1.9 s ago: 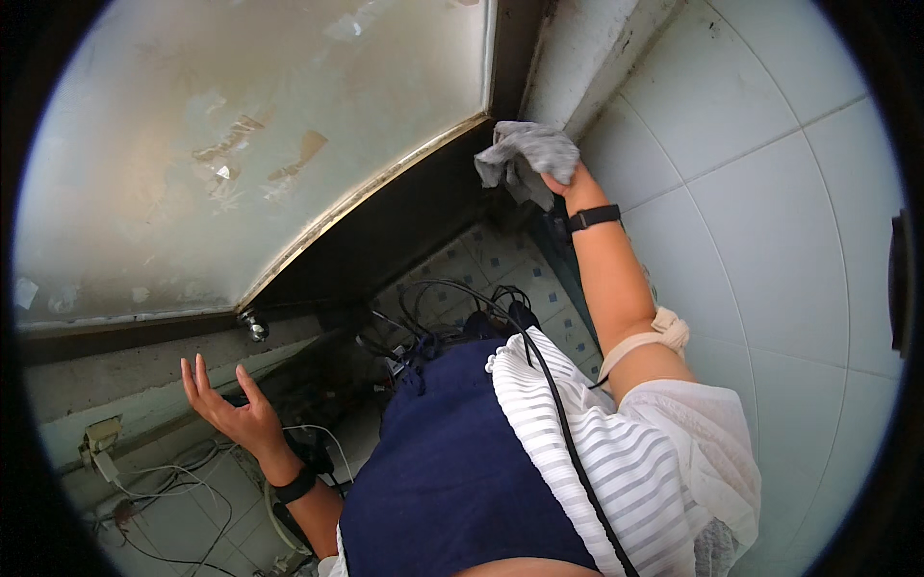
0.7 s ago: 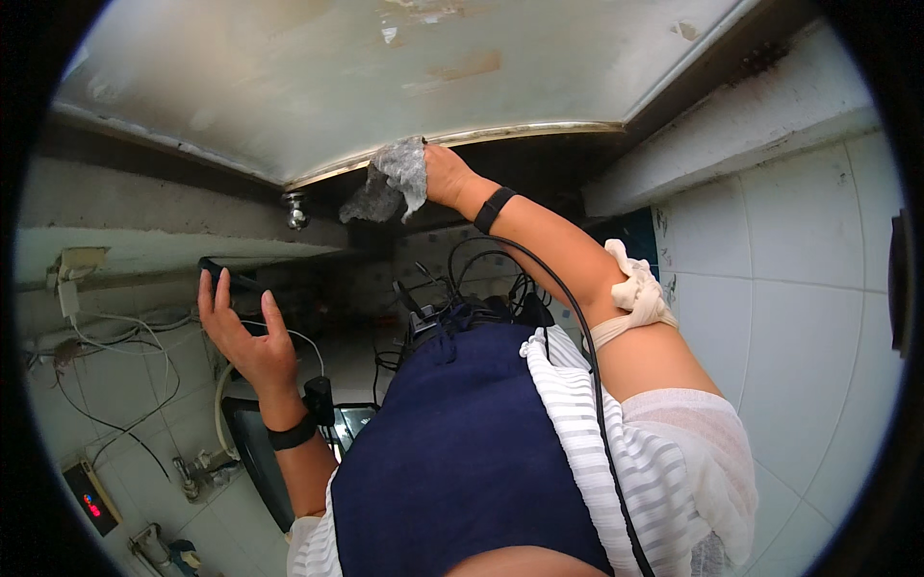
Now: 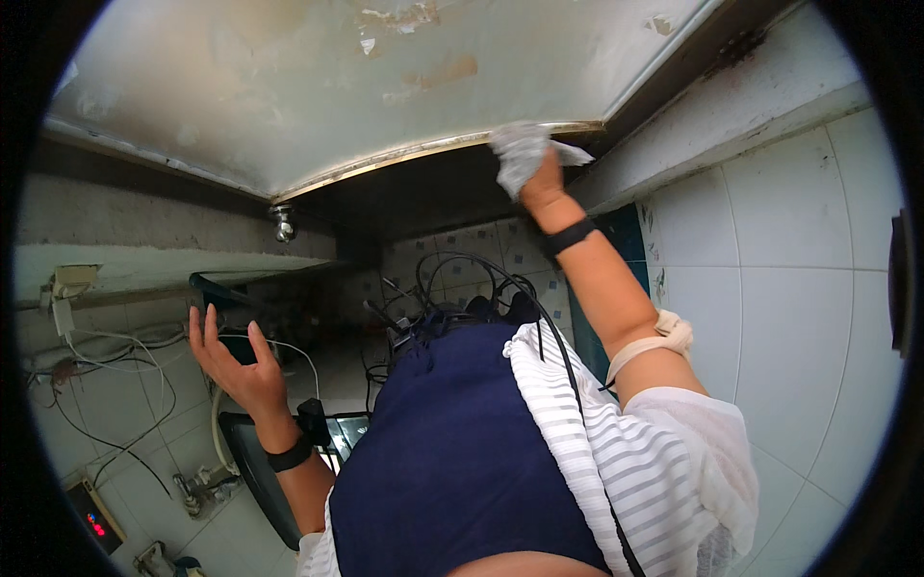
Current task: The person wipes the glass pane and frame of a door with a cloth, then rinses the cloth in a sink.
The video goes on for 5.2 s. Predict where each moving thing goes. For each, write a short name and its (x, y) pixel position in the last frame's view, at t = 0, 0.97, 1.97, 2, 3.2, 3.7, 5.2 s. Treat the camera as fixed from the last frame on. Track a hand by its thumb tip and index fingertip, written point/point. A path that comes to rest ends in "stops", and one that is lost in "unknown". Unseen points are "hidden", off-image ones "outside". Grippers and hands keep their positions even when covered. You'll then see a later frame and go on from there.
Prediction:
gray cleaning cloth: (523, 151) (590, 142) (560, 154) (554, 156) (590, 139) (648, 35) (485, 85)
left hand: (241, 328)/(208, 310) (252, 308)/(219, 284) (270, 271)/(245, 237) (270, 271)/(244, 238) (260, 277)/(227, 249) (278, 279)/(247, 249) (278, 319)/(241, 298)
right hand: (473, 159)/(468, 148) (570, 133)/(579, 121) (545, 148)/(553, 130) (538, 153)/(543, 132) (577, 129)/(590, 104) (625, 28)/(636, 1) (485, 80)/(475, 56)

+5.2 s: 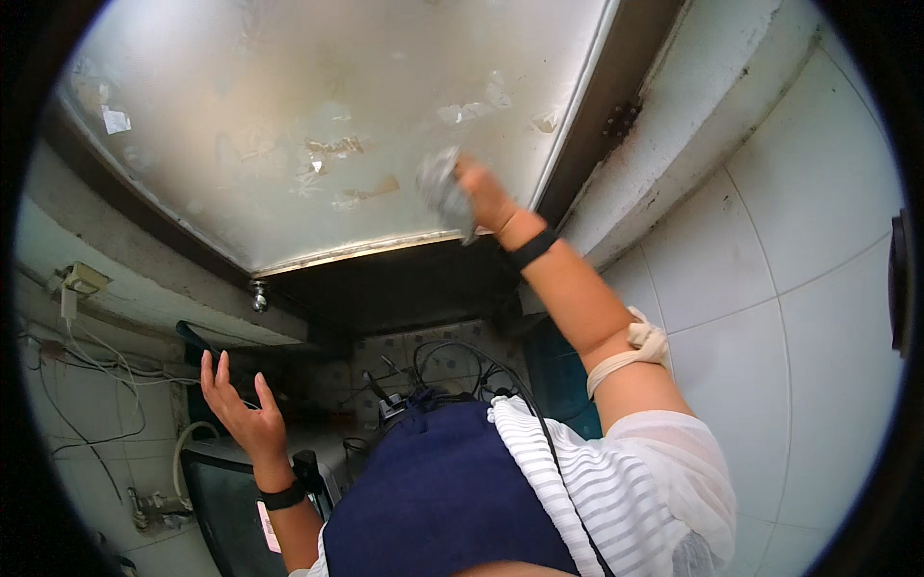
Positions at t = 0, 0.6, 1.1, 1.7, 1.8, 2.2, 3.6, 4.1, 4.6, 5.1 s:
gray cleaning cloth: (445, 190) (425, 202) (449, 250) (362, 92) (414, 42) outside hidden (422, 148) (599, 24) (518, 208)
left hand: (253, 378)/(224, 353) (262, 437)/(236, 427) (268, 453)/(243, 446) (261, 484)/(238, 479) (261, 488)/(238, 483) (268, 486)/(241, 482) (284, 463)/(256, 457) (289, 468)/(253, 467) (292, 455)/(264, 446) (291, 466)/(262, 452)
right hand: (445, 186)/(437, 163) (422, 166)/(400, 160) (426, 242)/(410, 221) (357, 45)/(329, 52) outside (503, 18)/outside unknown

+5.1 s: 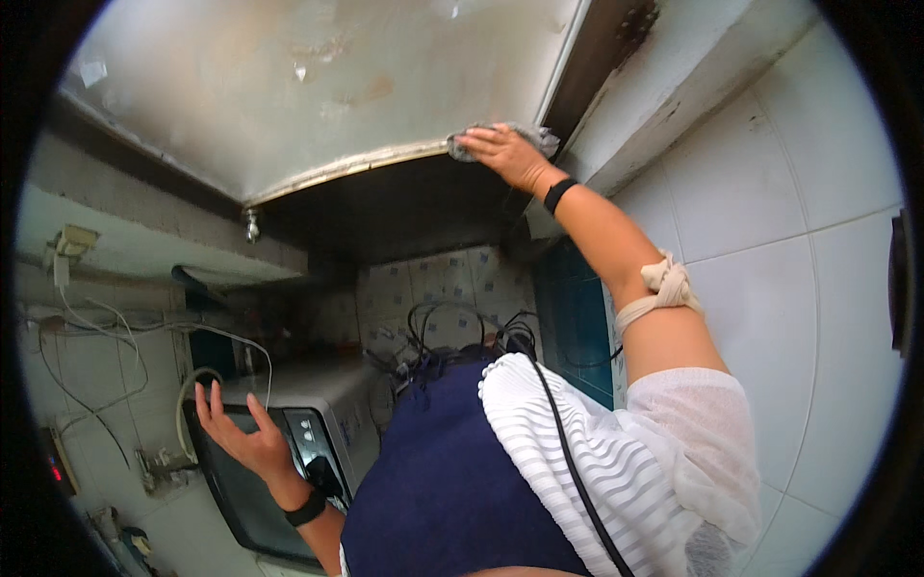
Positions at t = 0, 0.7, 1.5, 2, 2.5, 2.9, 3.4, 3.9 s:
gray cleaning cloth: (502, 140) hidden hidden hidden (573, 64) hidden hidden hidden
left hand: (244, 404)/(215, 388) (253, 353)/(221, 341) (235, 388)/(202, 385) (233, 396)/(203, 389) (244, 397)/(214, 385) (263, 358)/(231, 340) (283, 282)/(246, 262) (266, 270)/(225, 252)

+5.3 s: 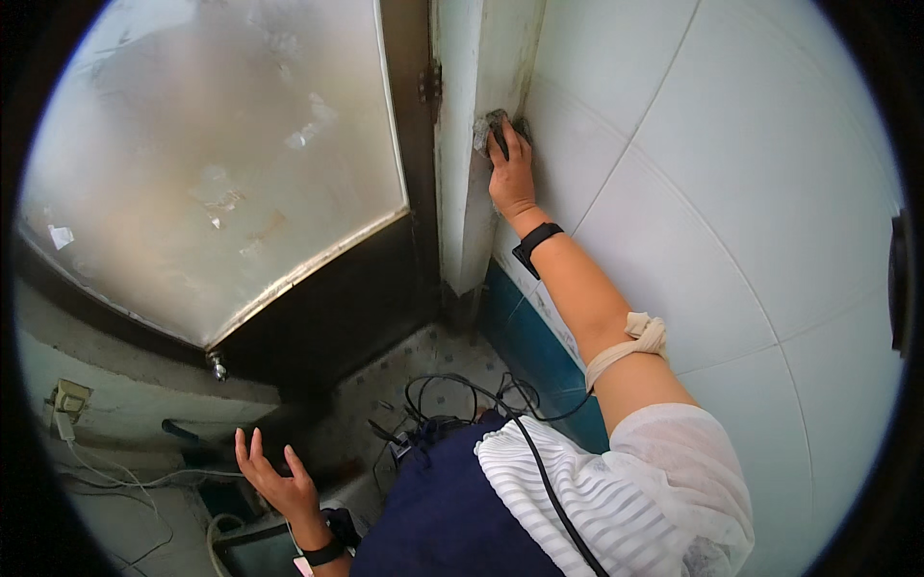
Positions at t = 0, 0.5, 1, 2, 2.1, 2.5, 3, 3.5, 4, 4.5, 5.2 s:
gray cleaning cloth: (498, 133) (480, 252) (648, 86) outside hidden hidden hidden outside (595, 54) (616, 92) (644, 115)
left hand: (282, 450)/(256, 431) (285, 460)/(259, 439) (298, 429)/(274, 407) (299, 401)/(272, 380) (311, 388)/(284, 365) (321, 368)/(296, 342) (318, 387)/(292, 364) (305, 406)/(277, 389) (291, 438)/(264, 424) (286, 433)/(257, 417) (321, 401)/(302, 375)
right hand: (502, 158)/(485, 131) (492, 257)/(483, 238) (693, 76)/(679, 22) outside unknown

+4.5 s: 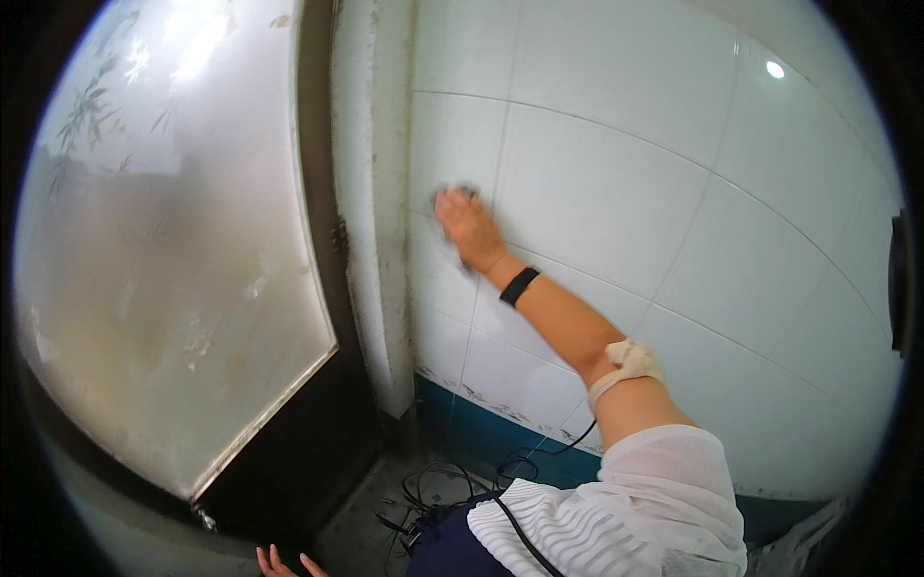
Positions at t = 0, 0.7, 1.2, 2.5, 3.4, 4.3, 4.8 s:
gray cleaning cloth: (459, 211) (483, 218) (440, 317) (478, 297) (466, 435) (403, 370) (415, 408)
left hand: (301, 550)/(269, 543) (323, 511)/(299, 492) (306, 563)/(280, 549) (360, 525)/(338, 506) outside (458, 571)/(444, 567) (422, 519)/(411, 512)
right hand: (458, 206)/(447, 188) (459, 245)/(442, 231) (443, 282)/(434, 271) (479, 311)/(459, 299) (464, 445)/(454, 438) (408, 374)/(404, 356) (417, 420)/(415, 408)

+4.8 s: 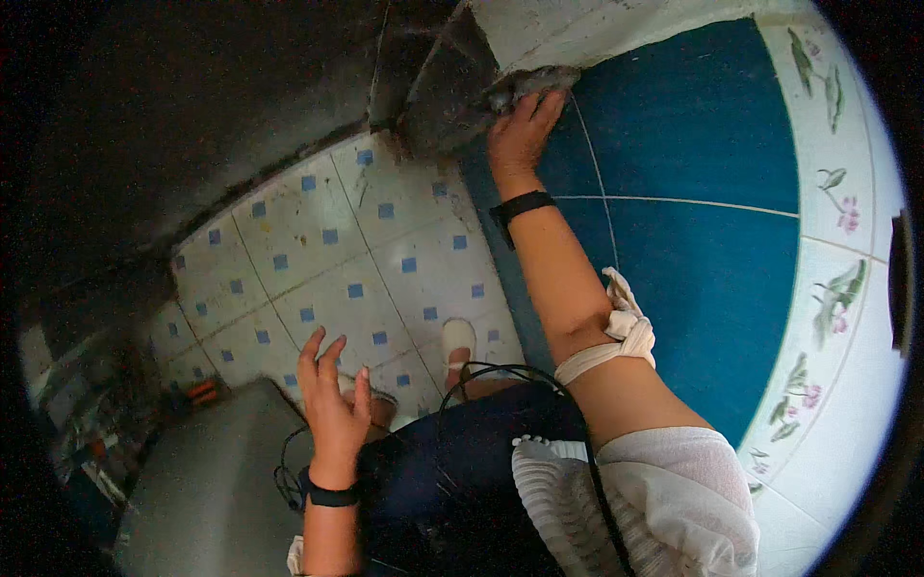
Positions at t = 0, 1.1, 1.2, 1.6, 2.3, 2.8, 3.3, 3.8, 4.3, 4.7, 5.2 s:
gray cleaning cloth: (527, 87) (643, 101) (575, 101) (497, 204) (515, 229) (663, 161) (512, 274) (479, 179) (430, 57) (369, 159) hidden
left hand: (357, 372)/(342, 342) (383, 329)/(377, 295) (382, 329)/(375, 294) (339, 345)/(325, 314) (363, 333)/(354, 301) (358, 340)/(351, 304) (348, 345)/(337, 311) (368, 350)/(355, 317) (355, 357)/(341, 326) (371, 360)/(353, 332) (367, 357)/(351, 326)
right hand: (508, 112)/(530, 87) (620, 119)/(624, 83) (556, 136)/(553, 104) (492, 222)/(491, 210) (513, 241)/(507, 227) (673, 190)/(656, 161) (527, 278)/(515, 274) unknown

